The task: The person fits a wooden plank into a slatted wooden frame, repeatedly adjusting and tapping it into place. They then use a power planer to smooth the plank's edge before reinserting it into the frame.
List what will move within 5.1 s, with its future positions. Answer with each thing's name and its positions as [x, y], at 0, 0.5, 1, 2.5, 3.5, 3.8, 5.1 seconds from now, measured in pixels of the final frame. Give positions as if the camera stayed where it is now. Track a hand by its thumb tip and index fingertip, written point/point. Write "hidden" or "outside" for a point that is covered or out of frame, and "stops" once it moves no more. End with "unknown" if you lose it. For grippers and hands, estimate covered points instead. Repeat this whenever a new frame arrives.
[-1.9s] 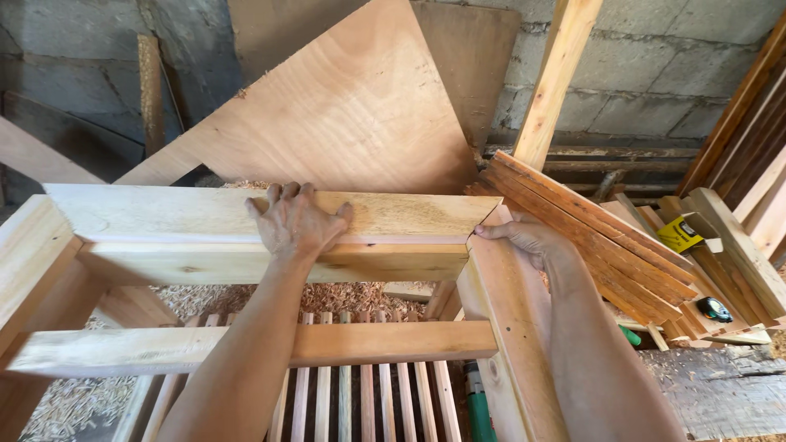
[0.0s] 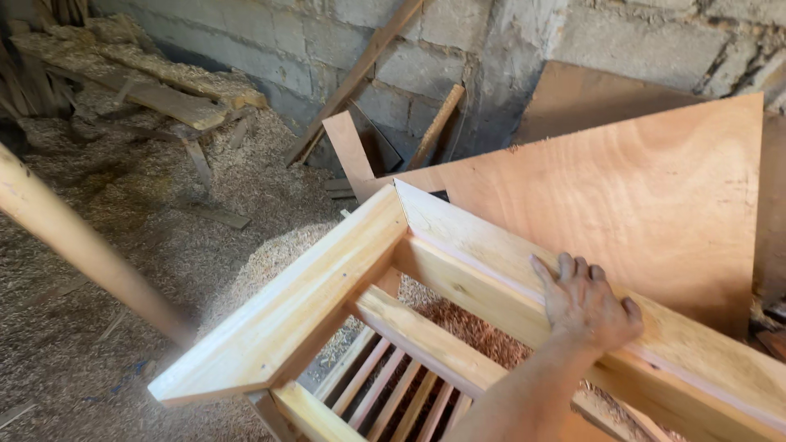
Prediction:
pale wooden plank with mitered ends: [567, 295] [567, 294] [538, 273] [532, 281] [528, 278] [529, 278] [538, 280]
left hand: [624, 305]/[584, 276] [624, 304]/[587, 276] [594, 277]/[555, 256] [583, 285]/[544, 262] [583, 289]/[545, 261] [585, 285]/[547, 257] [584, 282]/[548, 247]

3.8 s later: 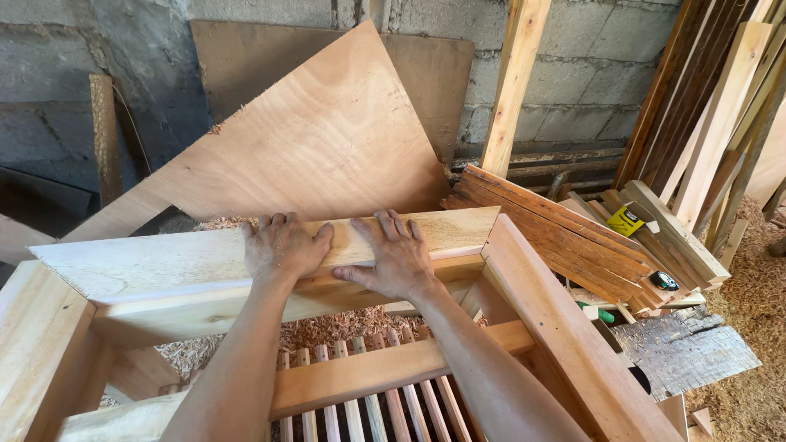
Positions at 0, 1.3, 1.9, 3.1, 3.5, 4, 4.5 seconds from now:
right hand: [334, 277]/[357, 218] [335, 274]/[356, 217] [332, 276]/[354, 219] [477, 200]/[489, 210] [503, 191]/[498, 207] [482, 205]/[482, 214] [474, 203]/[478, 214]

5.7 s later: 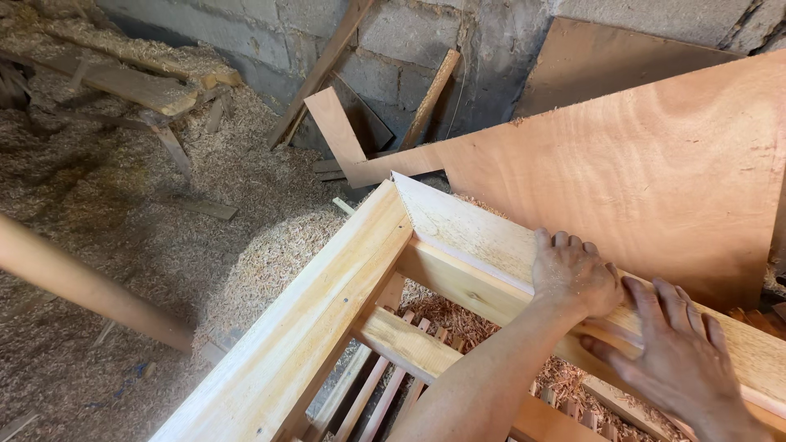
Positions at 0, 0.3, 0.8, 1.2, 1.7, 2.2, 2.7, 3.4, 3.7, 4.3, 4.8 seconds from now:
pale wooden plank with mitered ends: [567, 275] [564, 274] [562, 273] [561, 276] [559, 277] [561, 275] [560, 271] [556, 275] [553, 280] [577, 291] [588, 294]
left hand: [610, 268]/[582, 259] [611, 267]/[581, 252] [608, 267]/[579, 246] [608, 267]/[580, 245] [607, 267]/[576, 240] [599, 275]/[579, 241] [602, 264]/[583, 240] [571, 262]/[542, 233] [593, 294]/[552, 245] [647, 371]/[638, 275] [636, 372]/[634, 275]
right hand: [595, 345]/[633, 281] [588, 334]/[630, 277] [584, 343]/[633, 281] [591, 350]/[634, 281] [590, 350]/[631, 277] [574, 346]/[626, 272] [564, 333]/[619, 252] [561, 327]/[610, 260] [772, 334]/outside outside outside

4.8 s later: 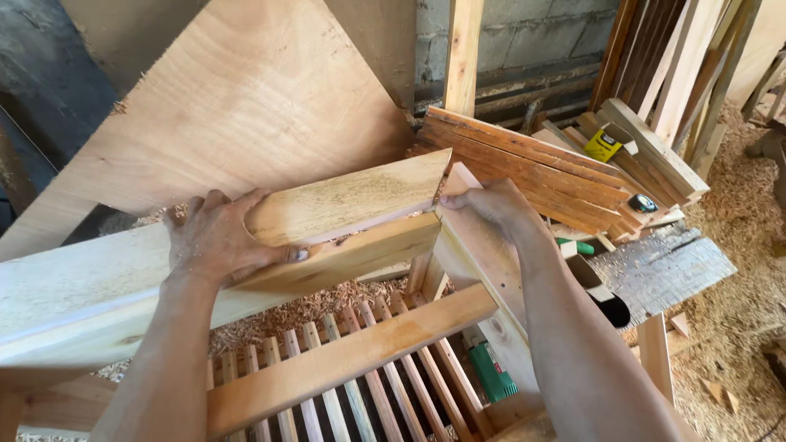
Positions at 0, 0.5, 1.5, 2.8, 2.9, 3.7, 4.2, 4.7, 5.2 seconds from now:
left hand: [306, 266]/[267, 193] [311, 270]/[269, 196] [337, 267]/[289, 202] [333, 262]/[282, 191] [327, 263]/[280, 190] [331, 267]/[283, 196] stops
right hand: [447, 206]/[457, 203] [446, 209]/[457, 206] [447, 211]/[464, 209] [456, 192]/[465, 197] [453, 188]/[454, 195] stops

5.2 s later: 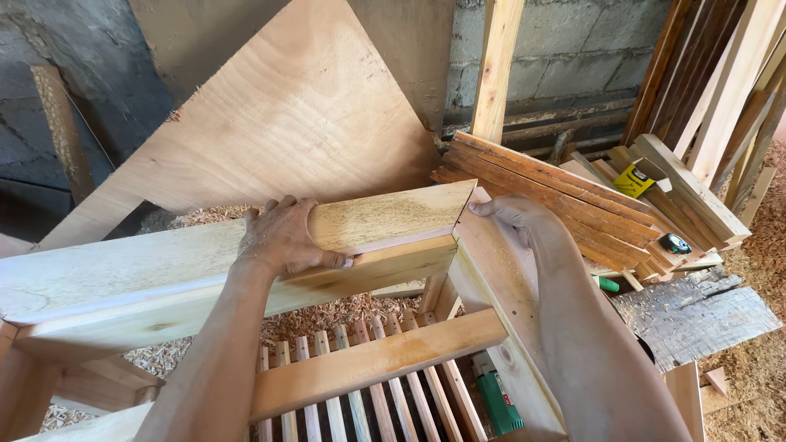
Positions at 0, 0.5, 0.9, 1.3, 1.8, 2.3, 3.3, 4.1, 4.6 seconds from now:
pale wooden plank with mitered ends: [264, 243] [272, 244] [265, 244] [261, 245] [292, 232] [274, 228] [265, 235] [279, 232] [275, 233]
left hand: [351, 275]/[316, 204] [347, 276]/[316, 207] [353, 274]/[316, 201] [355, 275]/[314, 202] [339, 256]/[314, 205] [312, 259]/[298, 200] [270, 260]/[232, 207] [262, 239]/[231, 205] [255, 240]/[221, 197]
right hand: [471, 210]/[475, 216] [470, 211]/[472, 216] [470, 211]/[475, 215] [487, 171]/[489, 186] [335, 205]/[343, 198] [351, 213]/[350, 189] [337, 207]/[353, 191] [337, 215]/[351, 188] [326, 214]/[340, 186]

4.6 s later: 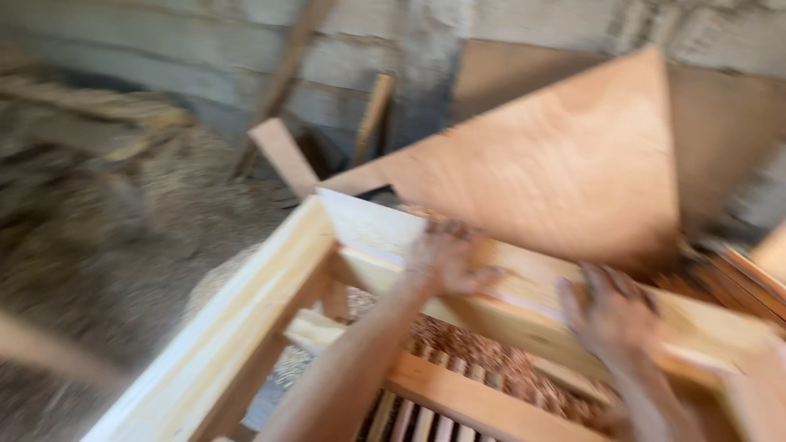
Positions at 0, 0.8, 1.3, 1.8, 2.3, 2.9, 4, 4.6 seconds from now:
pale wooden plank with mitered ends: [510, 273] [483, 268] [477, 267] [477, 266] [475, 265] [485, 274] [482, 270] [500, 265]
left hand: [498, 272]/[482, 223] [490, 277]/[474, 230] [493, 276]/[475, 231] [495, 277]/[478, 231] [501, 318]/[482, 235] [487, 318]/[479, 238] [491, 319]/[482, 240] [499, 310]/[483, 228]
right hand: [565, 280]/[589, 260] [561, 285]/[587, 270] [566, 283]/[589, 269] [569, 285]/[592, 269] [566, 281]/[588, 270] [560, 281]/[583, 278] [562, 284]/[585, 280] [581, 272]/[595, 265]

